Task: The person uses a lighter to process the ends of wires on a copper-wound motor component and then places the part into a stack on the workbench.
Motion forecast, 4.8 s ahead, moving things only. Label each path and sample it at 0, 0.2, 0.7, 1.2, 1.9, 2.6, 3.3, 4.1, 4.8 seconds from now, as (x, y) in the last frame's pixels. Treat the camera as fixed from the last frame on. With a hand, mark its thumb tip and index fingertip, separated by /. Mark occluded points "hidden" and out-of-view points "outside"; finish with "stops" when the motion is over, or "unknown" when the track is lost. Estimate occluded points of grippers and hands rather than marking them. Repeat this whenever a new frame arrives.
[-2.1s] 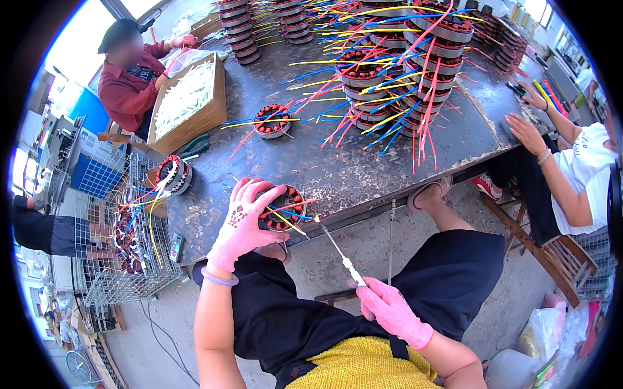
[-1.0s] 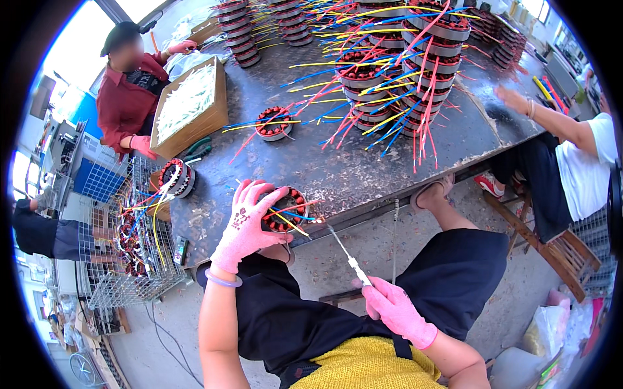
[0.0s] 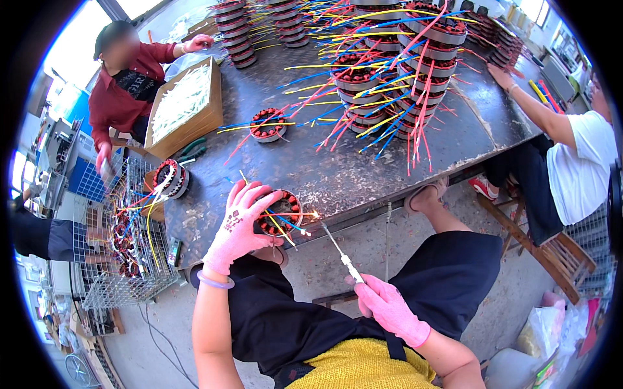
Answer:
slim white-handled gas torch lighter: (349, 265) (350, 265) (350, 263) (349, 264) (348, 264) (348, 264) (348, 263) (355, 262) (412, 257)
copper-wound stator with colored wires: (278, 213) (279, 213) (278, 213) (279, 213) (279, 213) (278, 213) (279, 212) (276, 215) (262, 118)
right hand: (358, 287)/(347, 282) (360, 288)/(348, 283) (358, 287)/(346, 280) (359, 286)/(347, 282) (359, 287)/(347, 283) (358, 286)/(346, 281) (356, 286)/(347, 282) (365, 287)/(352, 281) (419, 278)/(414, 292)

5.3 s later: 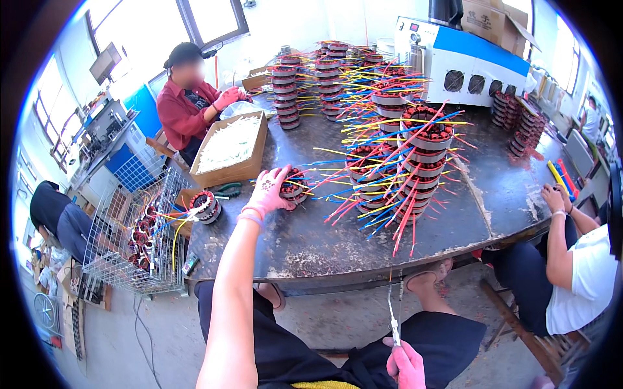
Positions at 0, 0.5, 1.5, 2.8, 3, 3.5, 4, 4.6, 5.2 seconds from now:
slim white-handled gas torch lighter: (395, 328) (405, 331) (411, 326) (417, 326) (418, 326) (418, 327) (419, 326) (424, 326) (428, 329)
copper-wound stator with colored wires: (290, 183) (284, 183) (285, 181) (285, 182) (285, 183) (286, 183) (288, 182) (274, 184) (274, 184)
copper-wound stator with colored wires: (368, 160) (368, 160) (368, 160) (368, 160) (368, 160) (368, 160) (368, 160) (365, 157) (342, 161)
left hand: (291, 209)/(288, 164) (290, 209)/(277, 167) (293, 206)/(286, 160) (292, 208)/(291, 161) (291, 207)/(290, 159) (288, 207)/(292, 162) (294, 207)/(292, 162) (366, 178)/(352, 148) (351, 186)/(333, 129)
right hand: (396, 346)/(389, 357) (404, 352)/(392, 347) (411, 343)/(403, 358) (415, 344)/(403, 343) (416, 345)/(404, 342) (416, 346)/(404, 341) (418, 346)/(405, 344) (423, 344)/(412, 359) (422, 349)/(413, 362)

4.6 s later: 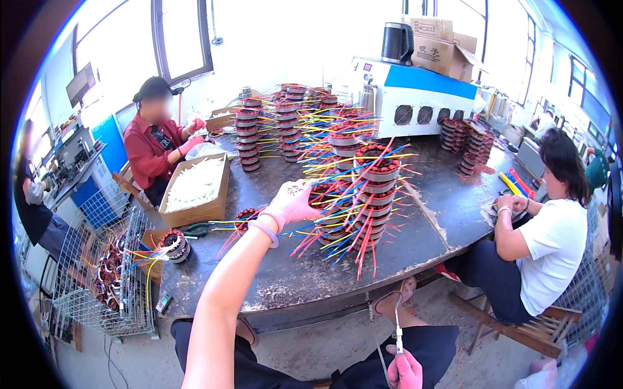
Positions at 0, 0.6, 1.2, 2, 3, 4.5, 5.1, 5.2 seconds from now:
slim white-handled gas torch lighter: (399, 336) (404, 338) (384, 340) (366, 341) (416, 329) (414, 333) stops
copper-wound stator with colored wires: (325, 194) (305, 198) (300, 200) (264, 280) stops
copper-wound stator with colored wires: (346, 132) (346, 132) (346, 132) (346, 132) (343, 136) (285, 183) (308, 204) (303, 206)
left hand: (328, 213)/(313, 187) (314, 221)/(296, 170) (307, 220)/(300, 179) (268, 300)/(262, 260) (349, 152)/(335, 129) (293, 193)/(274, 167) (320, 215)/(300, 184) (315, 218)/(293, 188)
right hand: (402, 352)/(395, 367) (403, 357)/(397, 370) (386, 356)/(378, 368) (368, 359)/(362, 371) (415, 345)/(402, 352) (413, 350)/(404, 365) (411, 354)/(402, 371) (413, 354)/(404, 370)

